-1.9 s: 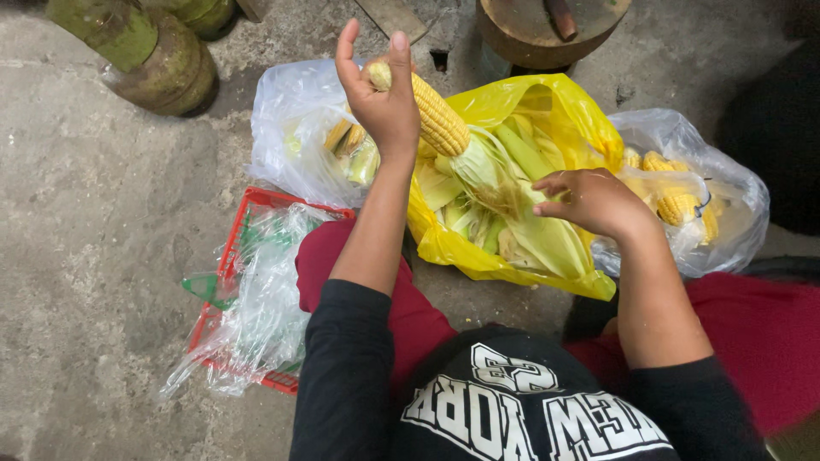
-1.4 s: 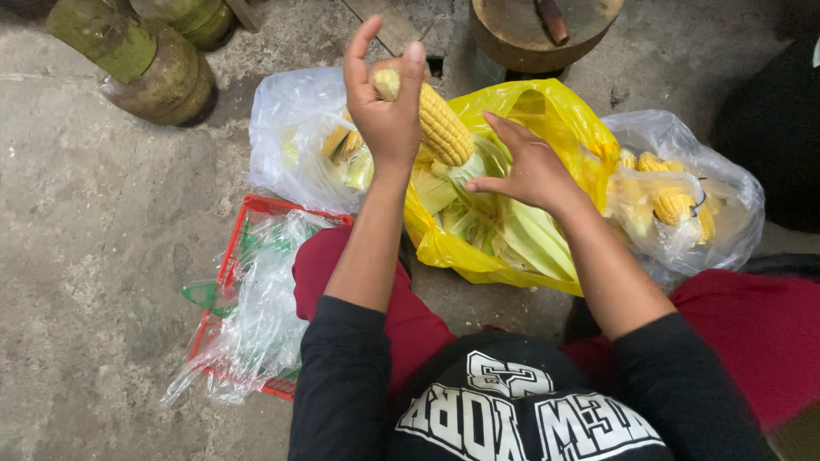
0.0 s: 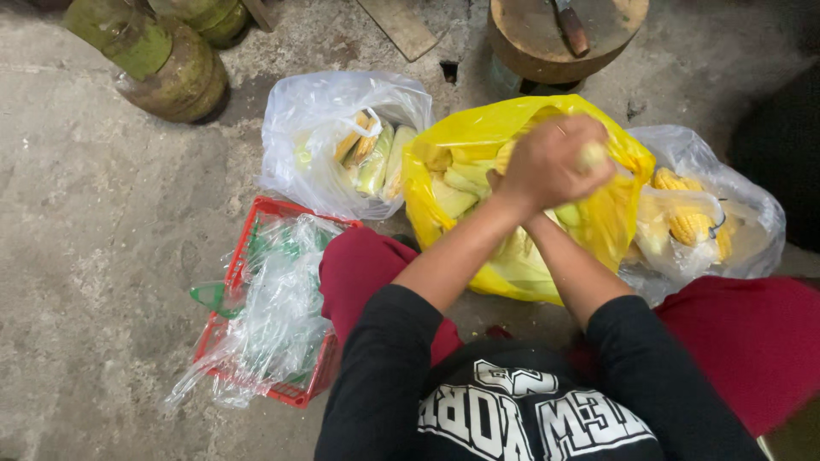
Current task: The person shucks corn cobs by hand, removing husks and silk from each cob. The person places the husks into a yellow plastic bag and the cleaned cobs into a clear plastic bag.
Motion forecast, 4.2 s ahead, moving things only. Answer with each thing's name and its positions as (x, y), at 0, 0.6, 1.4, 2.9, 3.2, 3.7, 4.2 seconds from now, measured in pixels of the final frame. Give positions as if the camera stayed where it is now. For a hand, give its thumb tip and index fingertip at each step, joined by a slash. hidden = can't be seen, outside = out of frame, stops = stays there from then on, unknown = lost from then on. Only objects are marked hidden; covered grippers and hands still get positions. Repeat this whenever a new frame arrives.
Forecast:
yellow corn cob with pale tip: (548, 156) (460, 153) (465, 127) (507, 172) (515, 179) stops
bunch of pale green corn husks: (515, 218) (501, 232) (496, 221) hidden hidden hidden hidden
left hand: (613, 161)/(601, 138) (465, 84)/(460, 69) (456, 74)/(430, 42) (505, 114)/(503, 94) (517, 133)/(519, 102) (506, 161)/(521, 97) (514, 181)/(518, 94)
right hand: (485, 186)/(494, 181) (490, 228)/(484, 212) (505, 174)/(506, 157) (544, 163)/(542, 164) (531, 173)/(534, 162) (541, 172)/(561, 153) (556, 157)/(558, 145)

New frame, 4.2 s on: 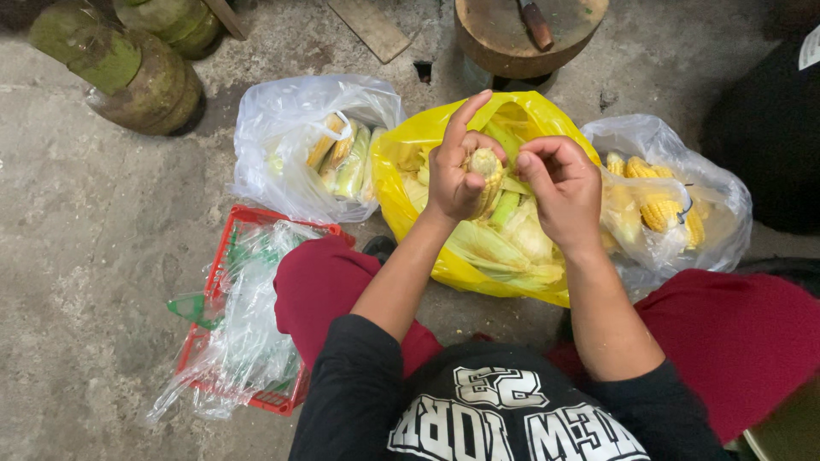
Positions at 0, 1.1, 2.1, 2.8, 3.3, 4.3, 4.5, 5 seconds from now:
yellow corn cob with pale tip: (484, 179) (464, 181) (488, 178) (451, 163) (464, 166) (453, 165) (461, 169) (466, 175)
left hand: (476, 183)/(480, 94) (434, 138)/(449, 70) (467, 165)/(476, 93) (384, 125)/(403, 62) (390, 124)/(420, 64) (390, 120)/(410, 73) (409, 121)/(430, 76) (422, 122)/(448, 77)
right hand: (522, 155)/(523, 143) (526, 187)/(528, 176) (497, 173)/(509, 161) (493, 197)/(511, 183) (475, 196)/(487, 164) (507, 179)/(523, 178) (507, 182)/(503, 154) (497, 178)/(501, 172)

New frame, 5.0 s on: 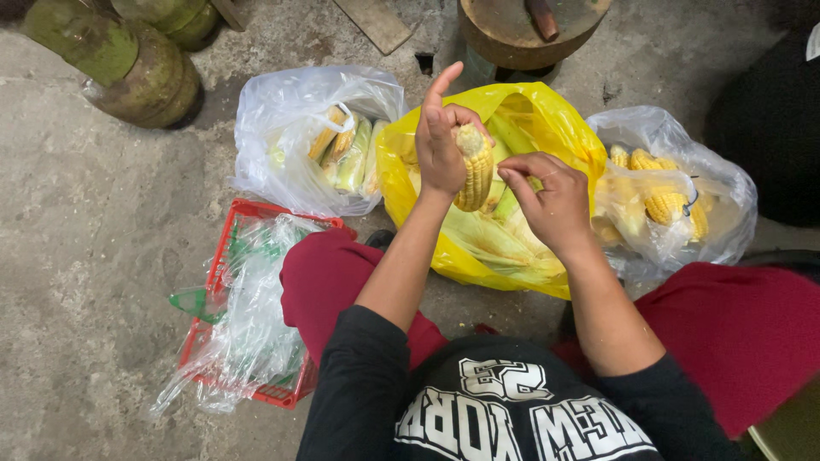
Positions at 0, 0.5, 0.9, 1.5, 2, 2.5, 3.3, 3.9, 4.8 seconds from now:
yellow corn cob with pale tip: (473, 168) (478, 172) (476, 165) (513, 142) (526, 148) (506, 135) (464, 124) (476, 172) (476, 191)
left hand: (429, 112)/(456, 66) (439, 112)/(463, 72) (420, 107)/(443, 75) (521, 176)/(517, 123) (525, 188)/(507, 124) (505, 172)/(486, 112) (469, 163)/(447, 100) (485, 203)/(492, 135) (485, 210)/(504, 149)
right hand: (504, 171)/(508, 165) (503, 168)/(509, 163) (474, 214)/(508, 145) (514, 187)/(516, 136) (577, 130)/(580, 124) (523, 170)/(534, 148) (507, 189)/(519, 193) (545, 155)/(540, 158) (547, 151)/(548, 147)

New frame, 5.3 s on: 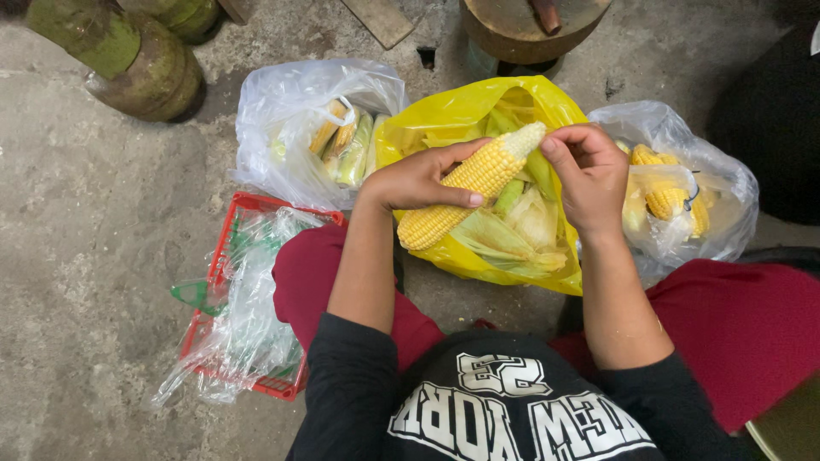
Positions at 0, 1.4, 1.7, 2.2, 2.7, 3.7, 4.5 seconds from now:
left hand: (480, 203)/(496, 141) (476, 215)/(489, 134) (477, 206)/(471, 124) (478, 213)/(486, 134) (481, 213)/(490, 130) (485, 173)/(496, 126) (485, 158)/(498, 119)
right hand: (547, 143)/(551, 138) (538, 142)/(544, 143) (525, 152)/(531, 153) (529, 147)/(534, 133) (537, 141)/(544, 136) (540, 147)/(556, 148) (517, 165)/(523, 159)

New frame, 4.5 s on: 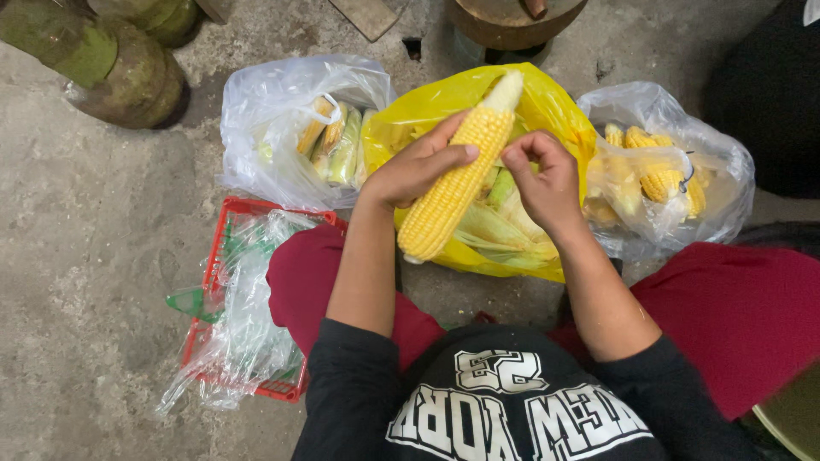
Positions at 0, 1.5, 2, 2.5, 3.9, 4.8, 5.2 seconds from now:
yellow corn cob with pale tip: (459, 173) (688, 132) (669, 148) (669, 148) (669, 148) (650, 153) (660, 151)
clear plastic bag of shucked cobs: (668, 173) (684, 140) (699, 149) (683, 145) (673, 171) (689, 151) (674, 166)
left hand: (469, 153)/(482, 113) (632, 222)/(643, 181) (618, 193)/(596, 193) (609, 196)/(603, 191) (594, 191)/(582, 188) (580, 195)/(571, 188) (571, 209)/(566, 200)
right hand: (503, 158)/(509, 152) (670, 159)/(693, 156) (617, 175)/(625, 156) (587, 186)/(594, 160) (578, 228)/(582, 214) (634, 216)/(634, 182) (651, 244)/(667, 244)

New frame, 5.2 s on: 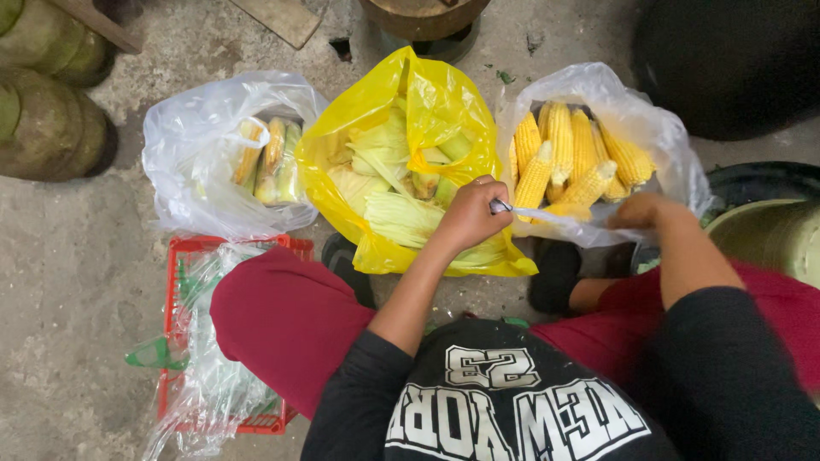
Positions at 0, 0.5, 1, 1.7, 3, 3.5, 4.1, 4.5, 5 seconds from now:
clear plastic bag of shucked cobs: (600, 156) (614, 140) (639, 126) (624, 161) (600, 167) stops
yellow plastic bag: (404, 166) (404, 166) (404, 166) (404, 166) (404, 166) (404, 166) (404, 166) (427, 200) (414, 204)
corn cob in green husk: (424, 170) (424, 170) (424, 170) (424, 170) (416, 173) (399, 177) (389, 226) (377, 219) (381, 225)
left hand: (509, 217)/(502, 208) (518, 166)/(504, 172) (558, 255)/(562, 241) (485, 238)/(478, 234) (413, 251)/(431, 221) (404, 227)/(408, 173) (416, 189)/(413, 179) (386, 179)/(395, 183) (399, 183)/(404, 180)
right hand: (601, 226)/(617, 223) (777, 33)/(740, 39) outside/(737, 19) (549, 108)/(545, 94) (421, 223)/(429, 157) (426, 198)/(420, 173) (441, 163)/(430, 158) (473, 134)/(473, 130) (403, 174)/(406, 150)

